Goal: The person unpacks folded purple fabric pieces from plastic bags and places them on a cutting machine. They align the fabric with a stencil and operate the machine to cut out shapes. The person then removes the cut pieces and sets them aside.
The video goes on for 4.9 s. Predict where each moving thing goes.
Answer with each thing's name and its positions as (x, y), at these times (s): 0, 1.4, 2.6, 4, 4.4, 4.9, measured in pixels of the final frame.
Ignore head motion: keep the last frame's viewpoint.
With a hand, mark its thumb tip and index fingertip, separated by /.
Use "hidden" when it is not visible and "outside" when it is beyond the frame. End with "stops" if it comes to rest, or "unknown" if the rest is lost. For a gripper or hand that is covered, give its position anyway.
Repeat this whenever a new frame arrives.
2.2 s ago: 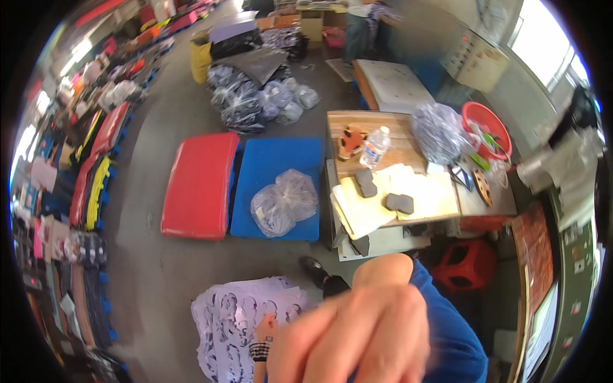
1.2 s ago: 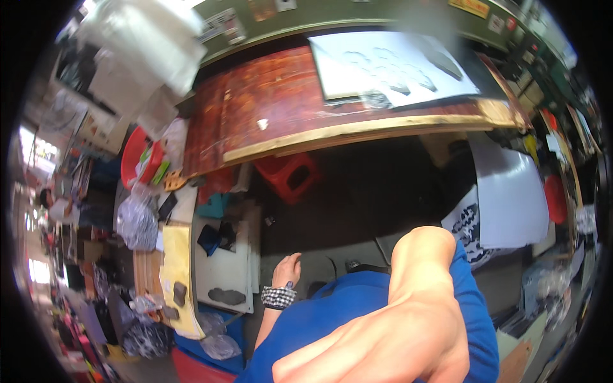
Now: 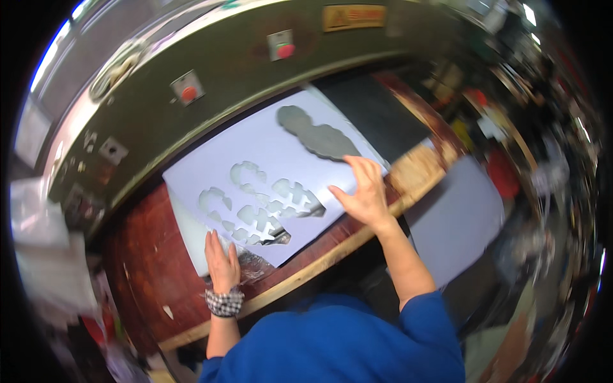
purple fabric sheet: (273, 177) (254, 184) (282, 200) (291, 248) (290, 245) (280, 216)
grey sole-shaped cutting die: (316, 134) (277, 159) (323, 174) (322, 240) (350, 214) (338, 183)
red-brown wooden sliding press table: (273, 225) (273, 225) (288, 236) (309, 286) (309, 286) (307, 261)
left hand: (232, 248)/(216, 233) (235, 237)/(218, 223) (267, 257)/(260, 248) (320, 315)/(328, 300) (313, 313)/(324, 298) (296, 284)/(297, 269)
right hand: (332, 191)/(345, 162) (303, 194)/(305, 162) (348, 116)/(406, 98) (345, 274)/(355, 238) (358, 246)/(374, 213) (360, 145)/(396, 116)

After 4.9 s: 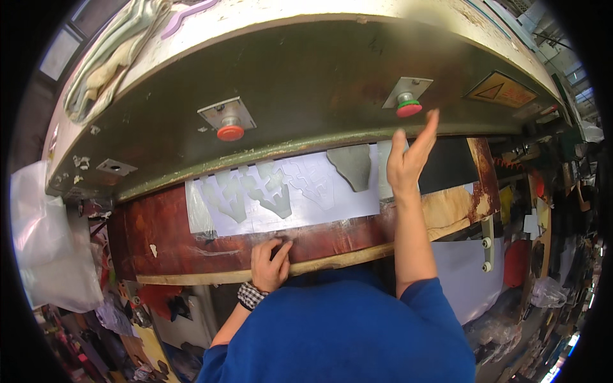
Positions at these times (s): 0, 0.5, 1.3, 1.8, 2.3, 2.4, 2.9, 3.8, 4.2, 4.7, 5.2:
purple fabric sheet: (292, 191) (292, 191) (292, 191) (292, 204) (292, 213) (293, 216) (294, 213) (292, 214) (299, 206) (302, 199) (297, 200)
grey sole-shaped cutting die: (351, 165) (347, 163) (342, 160) (403, 188) (438, 211) stops
purple cut-out fabric pieces: hidden hidden hidden hidden hidden hidden (292, 174) (337, 247) (347, 243) (356, 252) (354, 227)
red-brown wooden sliding press table: (302, 235) (300, 205) (215, 249) (325, 256) stops
left hand: (286, 255)/(290, 241) (278, 220)/(278, 213) (314, 250)/(307, 244) (325, 279)/(330, 260) (335, 291)/(332, 273) (360, 275)/(360, 255) (268, 161)/(289, 165) (340, 280)/(348, 252) (357, 252)/(356, 245) (359, 255)/(363, 245) (363, 217)/(360, 231)
right hand: (382, 132)/(427, 112) (375, 139)/(422, 123) (353, 174)/(360, 146) (416, 190)/(408, 174) (382, 261)/(385, 233) (380, 260)/(385, 227) (374, 247)/(369, 243) (359, 274)/(353, 258) (362, 263)/(359, 255) (375, 258)/(365, 257) (357, 256)/(356, 263)

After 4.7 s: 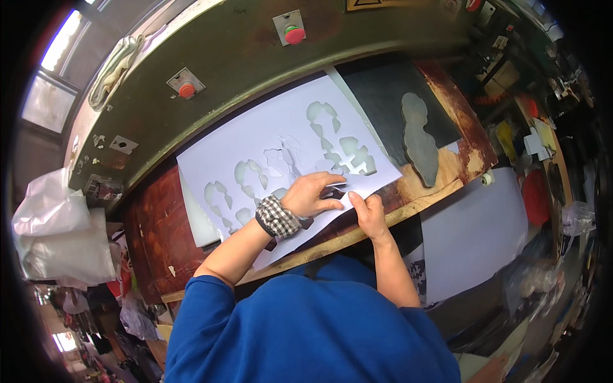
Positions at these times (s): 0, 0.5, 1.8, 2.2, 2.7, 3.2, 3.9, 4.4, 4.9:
purple fabric sheet: (283, 158) (279, 161) (291, 177) (290, 166) (300, 160) (303, 167) (303, 168) (303, 168) (292, 171)
grey sole-shaped cutting die: (419, 140) (419, 140) (419, 140) (419, 140) (419, 140) (419, 140) (415, 124) (408, 120) (375, 120)
purple cut-out fabric pieces: (332, 190) (324, 162) (145, 102) (118, 185) (135, 223) (180, 241) stops
left hand: (337, 193)/(340, 182) (330, 152)/(334, 169) (105, 87)/(108, 98) (95, 175)/(100, 178) (137, 223)/(131, 215) (221, 256)/(211, 247) (227, 210)/(220, 207) (215, 203)/(206, 201) (220, 214)/(207, 209)
right hand: (352, 191)/(344, 194) (332, 191)/(336, 201) (373, 218)/(372, 230) (399, 195)/(400, 185) (417, 186)/(415, 182) (412, 190)/(410, 192) (403, 167)/(416, 144) (398, 160)/(411, 130) (381, 169)/(397, 139)

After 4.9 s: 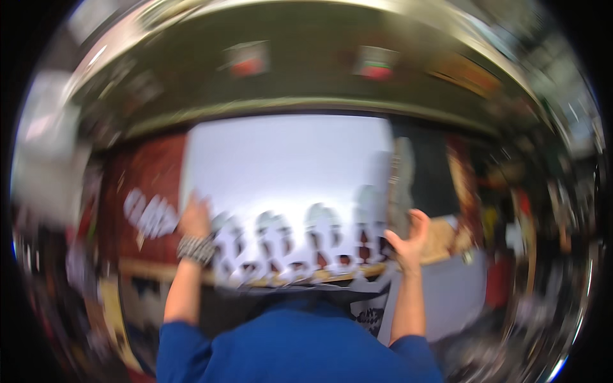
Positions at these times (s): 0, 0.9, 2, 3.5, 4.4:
purple fabric sheet: (292, 191) (293, 196) (300, 177) stops
grey sole-shaped cutting die: (400, 187) (230, 169) (230, 169) (215, 180) (215, 179)
purple cut-out fabric pieces: (151, 214) (151, 214) (151, 214) (147, 223) (139, 226)
red-brown wooden sliding press table: (292, 215) (292, 215) (253, 186) (212, 224) (212, 224)
left hand: (204, 204)/(192, 193) (207, 202)/(199, 189) (224, 203)/(220, 206) (168, 234)/(166, 231) (134, 236)/(129, 232)
right hand: (385, 232)/(410, 210) (276, 152)/(309, 123) (414, 165)/(417, 170) (238, 220)/(235, 192) (235, 219)/(233, 191)

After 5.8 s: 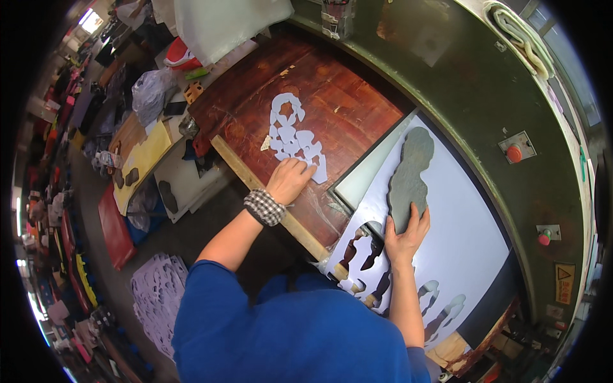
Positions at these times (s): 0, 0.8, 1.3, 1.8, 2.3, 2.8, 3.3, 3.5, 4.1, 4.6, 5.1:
purple fabric sheet: (441, 235) (441, 235) (441, 235) (441, 235) (441, 235) (441, 235) (432, 236) (422, 240) (403, 243) (382, 212) (382, 212)
grey sole-shaped cutting die: (409, 179) (411, 177) (411, 181) (411, 181) (412, 179) (413, 177) (419, 172) (442, 191) (445, 216) hidden hidden
red-brown wooden sliding press table: (362, 201) (362, 201) (362, 201) (362, 201) (362, 201) (362, 201) (362, 201) (362, 201) (362, 201) (406, 246) (413, 294)
left hand: (306, 176)/(314, 167) (288, 163)/(291, 156) (265, 131)/(263, 128) (278, 120)/(284, 110) (282, 158)/(288, 148) (284, 185)/(286, 179) (366, 207)/(374, 181) (362, 208)/(369, 181) (366, 193)/(375, 170) (328, 209)/(326, 199) (309, 220)/(304, 208)
right hand: (390, 220)/(413, 205) (389, 217)/(410, 198) (285, 208)/(302, 177) (291, 216)/(301, 191) (408, 225)/(422, 211) (389, 222)/(420, 201) (400, 213)/(428, 193) (424, 227)/(448, 213) (427, 237)/(465, 225) (497, 312)/(506, 345) (438, 327)/(439, 327)

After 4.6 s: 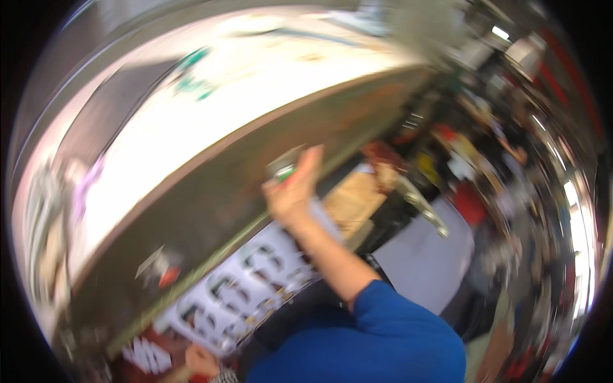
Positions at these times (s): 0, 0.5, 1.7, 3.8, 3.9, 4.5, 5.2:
purple fabric sheet: (244, 282) (244, 282) (311, 319) (338, 344) (345, 346) (344, 352) (319, 349)
grey sole-shaped cutting die: hidden hidden (294, 315) (327, 316) (338, 314) (351, 274) hidden
red-brown wooden sliding press table: (263, 268) (305, 260) (356, 366) (356, 366) (356, 366) (356, 366) (315, 327)
left hand: (196, 343)/(191, 342) (214, 359)/(206, 360) outside outside outside outside outside
right hand: (264, 183)/(311, 151) (329, 232)/(335, 228) (329, 336)/(318, 309) (362, 337)/(343, 305) (384, 335)/(364, 302) (382, 290)/(366, 255) (306, 202)/(335, 158)

